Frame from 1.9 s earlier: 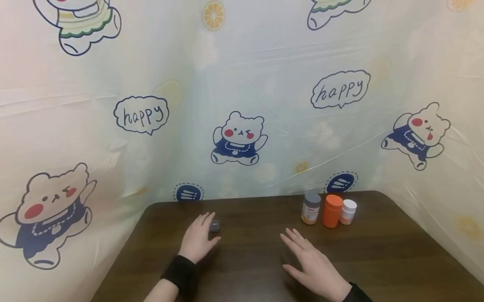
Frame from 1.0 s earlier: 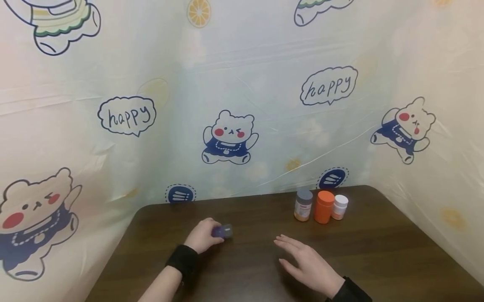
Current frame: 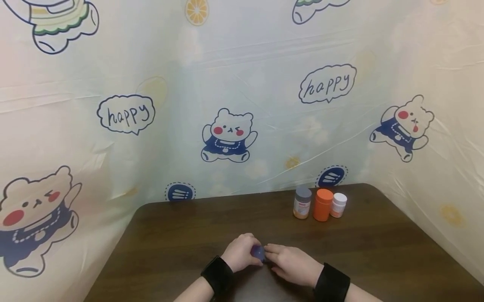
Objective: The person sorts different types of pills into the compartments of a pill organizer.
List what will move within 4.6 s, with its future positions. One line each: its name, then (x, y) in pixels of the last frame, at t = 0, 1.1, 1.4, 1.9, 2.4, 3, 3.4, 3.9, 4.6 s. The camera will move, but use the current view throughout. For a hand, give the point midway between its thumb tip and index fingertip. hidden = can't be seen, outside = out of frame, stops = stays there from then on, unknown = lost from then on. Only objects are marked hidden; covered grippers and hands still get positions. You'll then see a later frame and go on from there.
small three-compartment pill organizer: (259, 253) (259, 251) (260, 251) (259, 251) (259, 251) (262, 252) (259, 232) (256, 228) (253, 229)
left hand: (261, 259) (262, 262) (261, 262) (261, 261) (260, 260) (261, 260) (259, 240) (255, 235) (259, 249)
right hand: (266, 265) (264, 259) (265, 258) (263, 252) (263, 234) (267, 228) (280, 226) (288, 227) (291, 194)

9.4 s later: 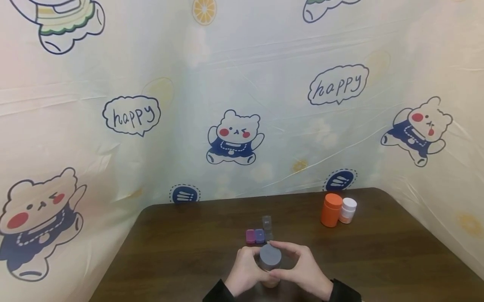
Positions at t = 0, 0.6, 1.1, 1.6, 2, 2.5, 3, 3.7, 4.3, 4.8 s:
gray bottle cap with orange inside: (270, 255) (271, 255) (271, 254) (270, 255) (271, 256) (271, 254) (270, 256) (268, 254) (264, 254) (268, 243)
right hand: (269, 257) (259, 254) (267, 254) (265, 257) (255, 256) (263, 255) (263, 257) (259, 259) (263, 264) (266, 251)

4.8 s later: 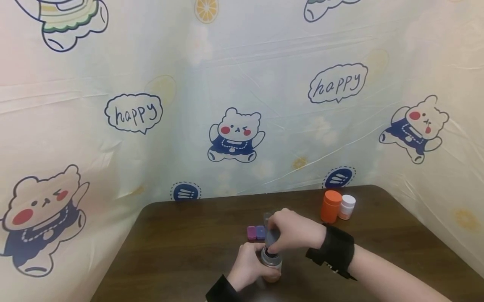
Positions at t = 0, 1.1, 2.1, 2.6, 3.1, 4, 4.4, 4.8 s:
gray pill bottle with label: (272, 265) (272, 263) (271, 263) (272, 263) (271, 263) (282, 241) (291, 215) (288, 218)
gray bottle cap with orange inside: (271, 237) (314, 243) (316, 249) stops
left hand: (277, 265) (278, 265) (276, 265) (263, 260) (257, 232) stops
right hand: (268, 246) (311, 243) (309, 250) (280, 254) (267, 261) (277, 237) (283, 215) (279, 222)

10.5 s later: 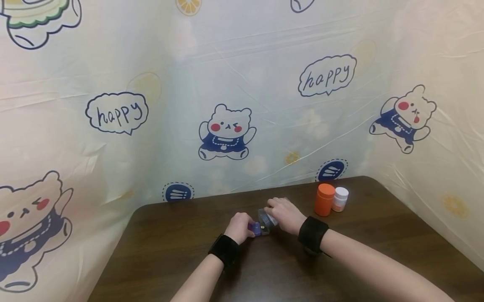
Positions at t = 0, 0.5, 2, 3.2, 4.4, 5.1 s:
gray pill bottle with label: (273, 217) (273, 217) (272, 216) (273, 217) (271, 263) (270, 264)
right hand: (269, 219) (267, 218) (267, 218) (268, 219) (265, 261) (290, 247)

